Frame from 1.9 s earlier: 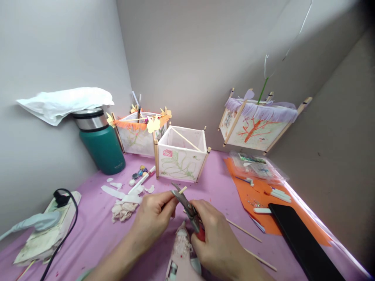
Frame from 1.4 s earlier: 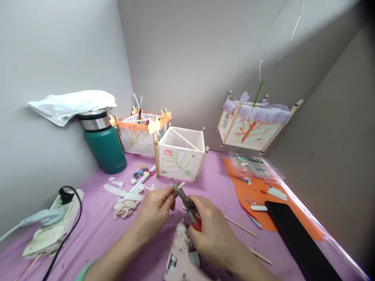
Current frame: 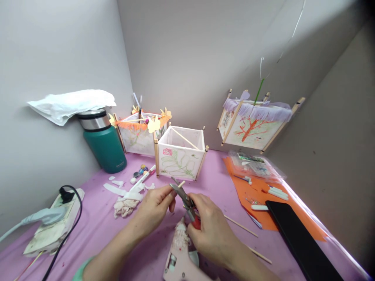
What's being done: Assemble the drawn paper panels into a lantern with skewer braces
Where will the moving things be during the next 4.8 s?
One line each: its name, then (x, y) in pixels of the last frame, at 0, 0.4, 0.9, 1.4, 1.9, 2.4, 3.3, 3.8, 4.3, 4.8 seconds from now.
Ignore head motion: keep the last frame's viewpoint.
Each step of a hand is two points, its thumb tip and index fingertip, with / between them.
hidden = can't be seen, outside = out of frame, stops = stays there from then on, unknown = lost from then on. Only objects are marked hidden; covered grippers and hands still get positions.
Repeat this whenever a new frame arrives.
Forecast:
left hand: (177, 190)/(174, 207) (178, 190)/(175, 206) (176, 191)/(171, 209) (176, 190)/(174, 205) (177, 190)/(173, 208) (177, 191)/(174, 207) (177, 189)/(180, 205) (179, 190)/(181, 202) (178, 191)/(177, 207) (178, 192)/(179, 204)

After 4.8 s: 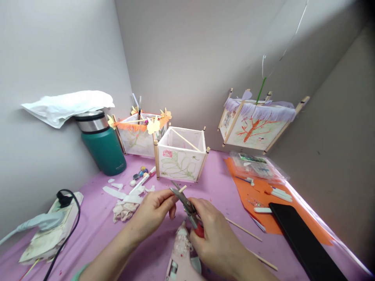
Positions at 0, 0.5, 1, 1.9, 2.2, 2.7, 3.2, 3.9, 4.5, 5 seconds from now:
red-handled pruning shears: (192, 213) (193, 216) (190, 212) (190, 210) (191, 212) (190, 209) (197, 213) (205, 219) (197, 226) (201, 219)
wooden brace stick: (175, 195) (176, 197) (174, 194) (173, 194) (173, 196) (172, 194) (144, 211) (147, 211) (144, 211) (144, 210)
left hand: (179, 195)/(180, 208) (179, 195)/(178, 211) (177, 196)/(175, 212) (176, 195)/(175, 211) (179, 195)/(178, 212) (177, 194)/(174, 211) (174, 192)/(177, 192) (176, 196)/(180, 196) (175, 195)/(176, 192) (172, 195)/(178, 193)
right hand: (199, 232)/(186, 217) (198, 231)/(188, 216) (197, 229)/(187, 215) (196, 224)/(186, 215) (196, 227)/(187, 218) (198, 225)/(189, 216) (198, 224)/(192, 225) (209, 247)/(191, 233) (198, 238)/(179, 236) (200, 232)/(197, 223)

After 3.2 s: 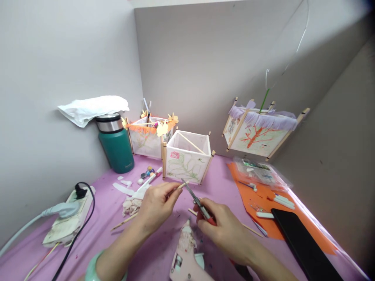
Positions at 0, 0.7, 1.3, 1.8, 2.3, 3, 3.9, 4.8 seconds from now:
red-handled pruning shears: (203, 210) (210, 215) (203, 219) (206, 215) (202, 218) (203, 219) (240, 193) (233, 188)
wooden brace stick: (154, 205) (157, 205) (154, 204) (155, 202) (154, 203) (155, 203) (156, 203) (162, 201)
left hand: (181, 189)/(184, 190) (183, 193)/(186, 194) (183, 192)/(183, 190) (180, 191)/(185, 190) (179, 190)/(180, 200) (180, 189)/(180, 199) (181, 188)/(180, 194) (180, 194)/(189, 181)
right hand: (203, 220)/(198, 220) (213, 241)/(197, 228) (204, 230)/(186, 228) (205, 227)/(202, 218) (204, 229)/(199, 221) (206, 233)/(201, 226) (229, 189)/(228, 180) (206, 189)/(204, 190)

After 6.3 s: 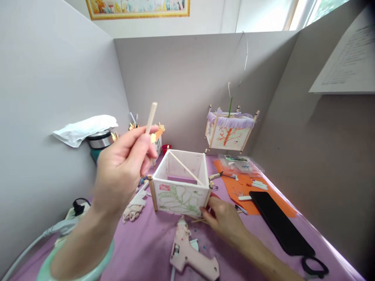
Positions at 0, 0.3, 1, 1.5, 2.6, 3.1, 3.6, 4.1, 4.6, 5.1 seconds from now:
wooden brace stick: (148, 127) (183, 132) (182, 155) (181, 157) (178, 165) (178, 166) (181, 161) (181, 163) (179, 165) (178, 166)
left hand: (153, 139)/(160, 131) (193, 122)/(198, 122) (197, 146)/(199, 146) (199, 149)/(201, 151) (193, 158)/(193, 161) (192, 158)/(193, 159) (195, 153)/(198, 157) (197, 153)/(202, 157) (194, 156)/(199, 160) (195, 159)/(196, 162)

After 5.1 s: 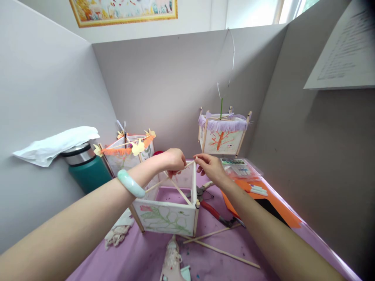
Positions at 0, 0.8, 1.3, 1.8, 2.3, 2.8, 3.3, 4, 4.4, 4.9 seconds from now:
red-handled pruning shears: (205, 198) (205, 198) (204, 193) (221, 189) (261, 181) (260, 200) (295, 220) (285, 210) (298, 213) hidden
wooden brace stick: (166, 180) (165, 179) (165, 178) (170, 176) (165, 187) (168, 181) (115, 180) (154, 208) (152, 192) (151, 232)
left hand: (183, 170)/(185, 174) (181, 171)/(182, 174) (176, 158)/(174, 164) (170, 169)/(169, 170) (178, 170)/(177, 174) (172, 171)/(173, 171) (127, 196)/(153, 205) (195, 225)/(205, 212) (185, 203)/(196, 195) (224, 264)/(222, 225)
right hand: (196, 159)/(193, 158) (205, 176)/(205, 181) (207, 201)/(207, 199) unknown

